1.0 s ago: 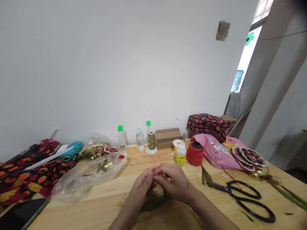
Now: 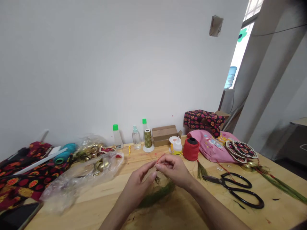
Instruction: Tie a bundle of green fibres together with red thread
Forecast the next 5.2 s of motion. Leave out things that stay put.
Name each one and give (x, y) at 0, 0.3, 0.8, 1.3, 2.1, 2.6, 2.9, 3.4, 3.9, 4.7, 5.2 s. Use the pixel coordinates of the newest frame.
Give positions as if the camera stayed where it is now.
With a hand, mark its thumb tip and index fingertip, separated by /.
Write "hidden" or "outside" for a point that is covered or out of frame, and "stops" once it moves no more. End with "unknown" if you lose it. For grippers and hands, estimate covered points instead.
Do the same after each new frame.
small bundle of green fibres: (157, 179) (164, 178) (161, 186) (159, 193) (158, 172) (159, 174) (156, 180) (160, 187) (156, 196) (157, 187) (161, 177)
piece of red thread: (157, 165) (160, 162) (161, 162) (160, 163) (161, 158) (162, 159) (162, 156) (159, 159) stops
left hand: (157, 171)/(160, 160) (166, 169)/(172, 171) (165, 168)/(168, 176) (161, 171)/(168, 174) (160, 173)/(158, 179) (162, 173)/(158, 184) (154, 168)/(161, 167) (162, 171)/(165, 184) (162, 176)/(165, 184) (165, 176)/(164, 187) (163, 174)/(166, 175)
right hand: (156, 165)/(157, 169) (159, 163)/(159, 166) (159, 161)/(160, 164) (159, 162)/(160, 165) (161, 156)/(161, 158) (161, 156)/(162, 159) (160, 162)/(161, 166) (157, 164)/(157, 167) (158, 163)/(159, 166) (160, 159)/(161, 163) (160, 163)/(160, 165)

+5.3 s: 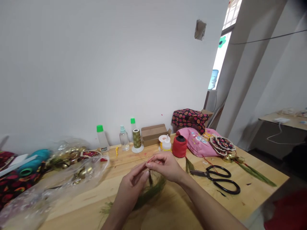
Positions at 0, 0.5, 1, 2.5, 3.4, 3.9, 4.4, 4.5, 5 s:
small bundle of green fibres: (150, 178) (144, 175) (137, 183) (150, 200) (147, 186) (147, 184) (133, 187) (133, 185) (139, 184)
piece of red thread: (148, 162) (143, 166) (139, 173) (147, 174) (143, 168) (144, 170) (135, 172) (133, 175) (140, 172)
left hand: (150, 172)/(151, 164) (140, 167)/(142, 164) (135, 166)/(134, 171) (149, 178)/(152, 184) (142, 173)/(143, 171) (144, 172)/(143, 168) (135, 169)/(136, 167) (133, 169)/(134, 165) (138, 173)/(141, 172)
right hand: (147, 165)/(147, 167) (147, 165)/(145, 167) (149, 174)/(144, 181) (151, 156)/(149, 155) (145, 171)/(146, 176) (143, 173)/(141, 170) (141, 187)/(136, 185) (143, 195)/(143, 192) (142, 170)/(141, 170)

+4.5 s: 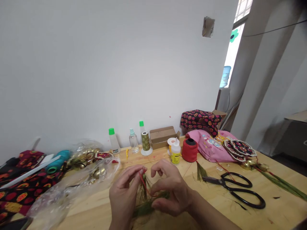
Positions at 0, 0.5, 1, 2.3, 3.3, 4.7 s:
small bundle of green fibres: (143, 188) (149, 188) (149, 188) (154, 173) (146, 178) hidden
piece of red thread: (142, 178) (149, 176) (150, 175) (156, 176) (150, 160) (155, 168)
left hand: (142, 172)/(143, 169) (147, 176)/(151, 175) (148, 176)/(151, 176) (150, 174)/(153, 173) (148, 164)/(150, 166) (153, 175)/(159, 176)
right hand: (153, 201)/(153, 197) (152, 174)/(150, 174) (154, 172)/(153, 174) (160, 158)/(163, 159) (155, 156)/(151, 161) (158, 157)/(157, 162)

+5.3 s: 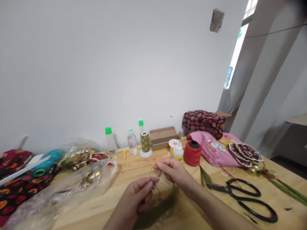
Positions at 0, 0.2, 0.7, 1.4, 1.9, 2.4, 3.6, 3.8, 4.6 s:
small bundle of green fibres: hidden (139, 212) (138, 212) hidden hidden (140, 195) hidden hidden hidden
piece of red thread: (153, 171) (151, 173) (154, 170) (156, 169) (145, 169) (143, 180) (152, 181) (154, 181) (154, 179)
left hand: (154, 182)/(158, 182) (150, 179)/(155, 181) (151, 179)/(154, 179) (154, 183)/(157, 193) (139, 172)/(143, 179) (145, 172)/(150, 174) (150, 179)/(155, 183) (155, 181)/(157, 192) (153, 182)/(151, 194)
right hand: (157, 163)/(154, 170) (153, 181)/(150, 181) (154, 184)/(153, 173) (157, 179)/(156, 168) (155, 169)/(154, 179) (148, 186)/(144, 199) (156, 178)/(156, 179) (160, 173)/(158, 175) (157, 179)/(153, 184)

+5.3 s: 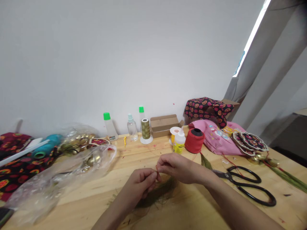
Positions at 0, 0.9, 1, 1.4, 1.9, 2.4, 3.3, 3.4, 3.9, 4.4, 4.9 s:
small bundle of green fibres: hidden hidden hidden hidden (142, 175) (135, 170) (139, 187) (139, 188) (140, 192) (139, 192) (138, 190)
piece of red thread: (157, 172) (155, 170) (155, 170) (155, 170) (144, 154) (132, 151) (149, 162) (150, 163) (152, 166) stops
left hand: (159, 173)/(161, 183) (157, 170)/(156, 182) (158, 171)/(157, 183) (156, 172)/(153, 185) (142, 158)/(145, 164) (134, 154)/(133, 155) (152, 165)/(152, 176) (153, 166)/(153, 177) (155, 171)/(158, 180) (153, 170)/(155, 178) (150, 168)/(151, 181)
right hand: (159, 169)/(161, 175) (155, 170)/(157, 173) (155, 170)/(157, 174) (157, 167)/(157, 173) (155, 160)/(155, 163) (149, 174)/(146, 164) (157, 160)/(157, 165) (156, 162)/(155, 165) (156, 161)/(156, 165) (157, 161)/(156, 164) (156, 163)/(156, 166)

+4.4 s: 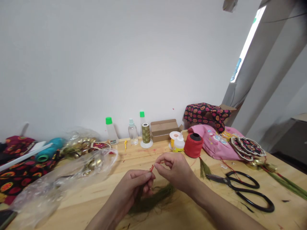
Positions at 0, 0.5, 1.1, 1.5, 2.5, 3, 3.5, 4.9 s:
small bundle of green fibres: (139, 195) (139, 193) (143, 200) (143, 198) (138, 193) (138, 197) (138, 201) (134, 200)
piece of red thread: (152, 169) (151, 170) (154, 173) (155, 173) (148, 168) (153, 173) (152, 177) (149, 170)
left hand: (153, 174)/(155, 182) (150, 172)/(151, 184) (157, 175)/(152, 188) (156, 177)/(153, 190) (150, 168)/(146, 181) (154, 175)/(154, 187) (152, 175)/(149, 190) (148, 170)/(143, 183)
right hand: (157, 165)/(156, 168) (156, 167)/(155, 170) (156, 166)/(154, 169) (157, 164)/(157, 169) (155, 175)/(157, 177) (155, 176)/(155, 177) (155, 166)/(146, 166) (154, 172)/(154, 176)

